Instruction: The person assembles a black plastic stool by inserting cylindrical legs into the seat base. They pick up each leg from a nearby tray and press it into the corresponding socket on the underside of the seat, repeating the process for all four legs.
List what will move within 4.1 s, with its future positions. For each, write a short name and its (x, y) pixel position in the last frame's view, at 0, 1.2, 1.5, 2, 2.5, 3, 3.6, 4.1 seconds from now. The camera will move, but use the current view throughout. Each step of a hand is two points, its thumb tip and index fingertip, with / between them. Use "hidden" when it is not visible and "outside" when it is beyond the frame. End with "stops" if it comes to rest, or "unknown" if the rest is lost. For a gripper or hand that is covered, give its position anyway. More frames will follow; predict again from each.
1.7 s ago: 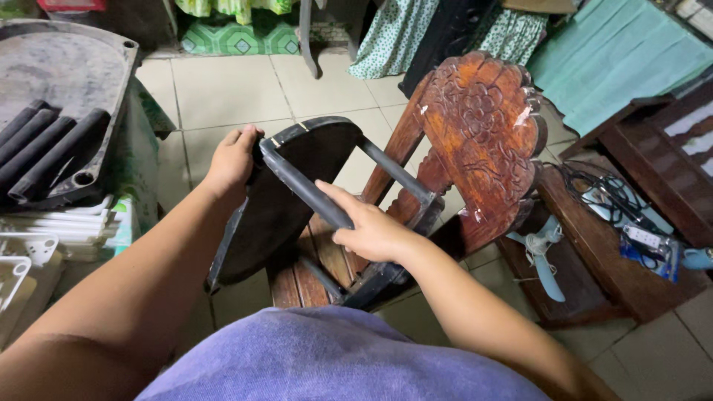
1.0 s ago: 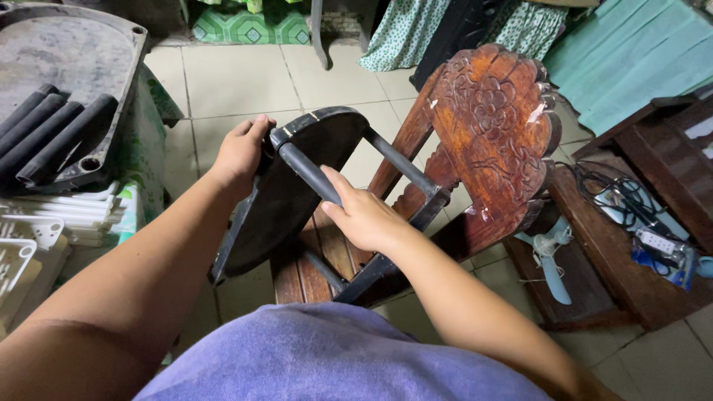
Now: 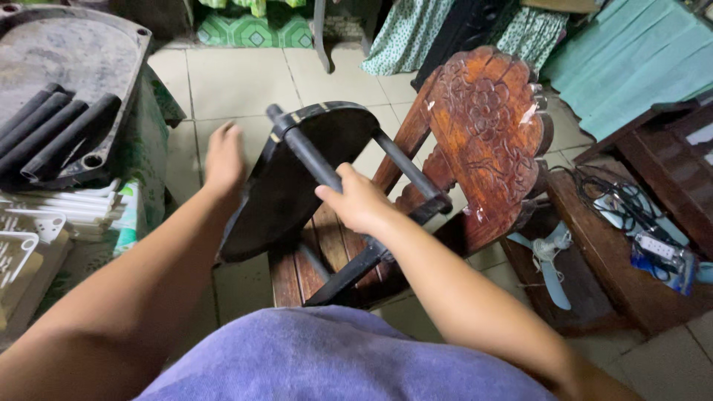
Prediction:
black plastic two-tier stool frame: (329, 206) (291, 235) (287, 232) (288, 249) (328, 235) (321, 227) (309, 224) (311, 222)
black cylindrical leg: (315, 164) (373, 202) (385, 210) (391, 230) (426, 223) (417, 222) (402, 235) (404, 229)
black cylindrical leg: (72, 137) (72, 137) (72, 137) (72, 137) (72, 137) (72, 137) (72, 137) (33, 98)
left hand: (236, 134)/(234, 129) (203, 203)/(201, 215) (222, 193)/(222, 205) (277, 211)/(282, 226) (320, 227)/(327, 224) (233, 196)/(221, 188) (110, 151)/(99, 138) (62, 118)/(49, 119)
right hand: (322, 187)/(340, 183) (372, 191)/(373, 172) (320, 324)/(315, 337) (296, 277)/(307, 237) (312, 278)/(325, 234) (310, 278)/(318, 249) (308, 266)/(320, 239) (310, 264)/(321, 236)

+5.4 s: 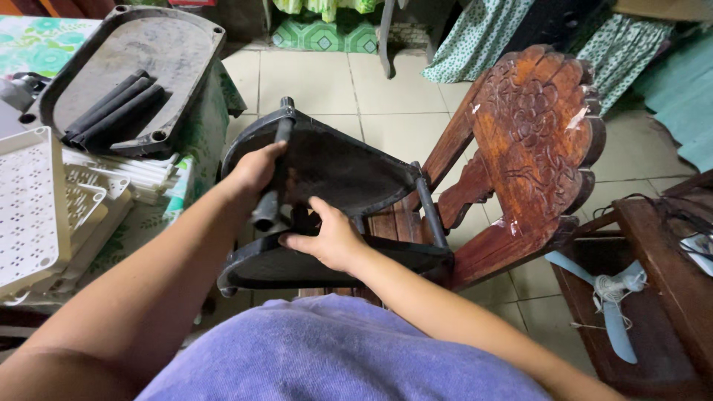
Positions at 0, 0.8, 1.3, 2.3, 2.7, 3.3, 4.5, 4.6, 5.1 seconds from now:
black plastic two-tier stool frame: (334, 212) (324, 209) (319, 205) (307, 195) (302, 196) (323, 234) (346, 264) (344, 266) (341, 231)
black cylindrical leg: (430, 212) (419, 202) (415, 212) (401, 207) (399, 208) hidden hidden hidden hidden
black cylindrical leg: (274, 173) (265, 171) (273, 158) (275, 149) (273, 144) hidden hidden hidden hidden
left hand: (287, 142)/(296, 165) (276, 142)/(284, 153) (292, 126)/(297, 141) (298, 121)/(303, 133) (299, 126)/(306, 136) (307, 168)/(303, 142) (279, 187)/(265, 181) (276, 191)/(262, 187) (327, 147)/(312, 131)
right hand: (283, 242)/(304, 201) (288, 258)/(301, 217) (290, 247)/(309, 209) (285, 233)/(310, 184) (294, 245)/(305, 173) (335, 163)/(354, 126) (427, 315)/(456, 318) (432, 320)/(465, 320) (385, 239)/(398, 232)

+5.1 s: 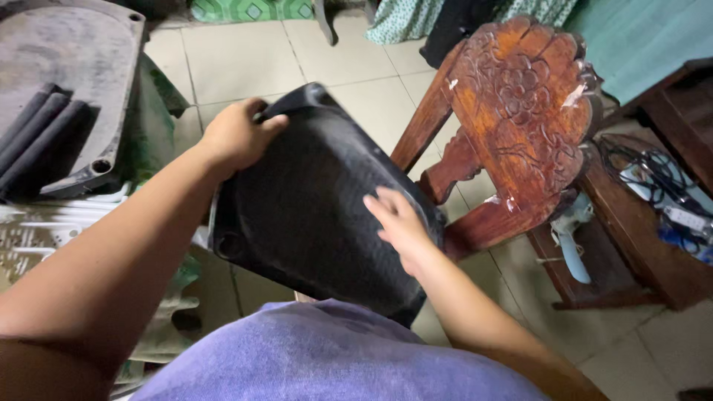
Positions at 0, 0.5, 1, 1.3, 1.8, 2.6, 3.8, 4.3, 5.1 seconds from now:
black plastic two-tier stool frame: (323, 206) (284, 198) (299, 205) (298, 207) (320, 210) (335, 196) (325, 205) (302, 201) (297, 198)
black cylindrical leg: hidden (285, 109) (278, 121) (279, 125) (316, 122) hidden hidden hidden hidden
left hand: (283, 120)/(262, 106) (356, 188)/(354, 168) (188, 113)/(193, 119) (193, 120)/(193, 131) (247, 104)/(231, 101) (413, 245)/(416, 220) (284, 290)/(280, 292) (284, 290)/(278, 263) outside
right hand: (370, 203)/(379, 192) (364, 141)/(363, 141) (365, 105)/(383, 110) (352, 109)/(391, 107) (382, 136)/(413, 131) (424, 184)/(417, 191) (405, 268)/(390, 225) (396, 232)/(380, 208) (335, 276)/(336, 237)

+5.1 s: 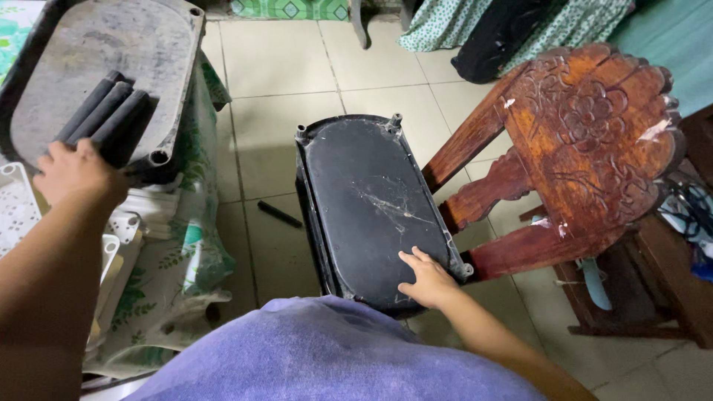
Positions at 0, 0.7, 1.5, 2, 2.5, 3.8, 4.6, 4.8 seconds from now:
black plastic two-tier stool frame: (377, 212) (377, 212) (377, 212) (398, 221) (413, 214) (405, 234) (383, 224) (370, 226)
black cylindrical leg: (115, 123) (153, 120) (420, 247) (489, 243) (534, 266) (473, 243) (512, 245) (506, 247)
left hand: (112, 172)/(86, 149) (125, 150)/(143, 154) (413, 248)/(403, 240) (485, 241)/(466, 237) (531, 266)/(518, 256) (493, 219)/(466, 205) (396, 280)/(382, 270) (367, 295)/(356, 276)
right hand: (401, 289)/(402, 251) (403, 292)/(406, 250) (465, 262)/(469, 228) (467, 273)/(468, 241) (481, 261)/(482, 249) (480, 271)/(480, 255) (510, 240)/(512, 232) (508, 244)/(510, 235)

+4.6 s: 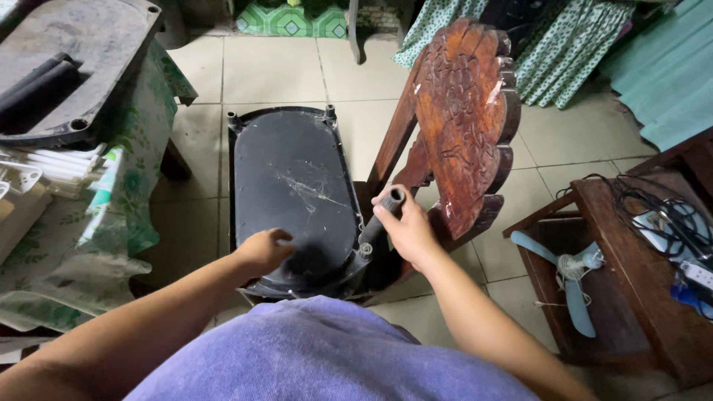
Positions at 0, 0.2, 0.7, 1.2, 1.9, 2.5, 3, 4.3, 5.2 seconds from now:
black plastic two-tier stool frame: (295, 198) (285, 200) (278, 197) (279, 196) (277, 195) (283, 193) (291, 197) (297, 193) (297, 199)
black cylindrical leg: (380, 217) (373, 217) (368, 213) (363, 215) (375, 206) (363, 216) (372, 219) (372, 235) (373, 228)
left hand: (290, 249)/(286, 241) (257, 258)/(255, 241) (234, 283)/(235, 256) (237, 281)/(230, 269) (232, 277)/(226, 266) (239, 278)/(236, 263) (240, 280)/(239, 266) stops
right hand: (375, 210)/(378, 203) (372, 213)/(374, 205) (373, 204)/(374, 195) (368, 200)/(369, 191) (378, 192)/(381, 184) (356, 206)/(358, 198) (359, 200)/(366, 199) (357, 219)/(368, 225) (362, 207)/(358, 211)

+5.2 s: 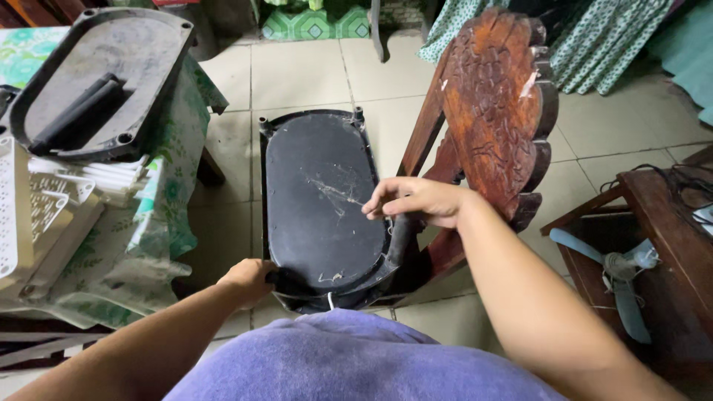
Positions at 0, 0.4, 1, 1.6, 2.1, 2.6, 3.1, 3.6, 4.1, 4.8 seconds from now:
right hand: (388, 210)/(384, 214) (413, 181)/(404, 221) (407, 158)/(412, 214) (410, 144)/(410, 211) (448, 166)/(411, 205) (380, 210)/(394, 220) (378, 204)/(391, 218) (395, 187)/(396, 210) (395, 229)/(398, 229) (385, 218)/(395, 227)

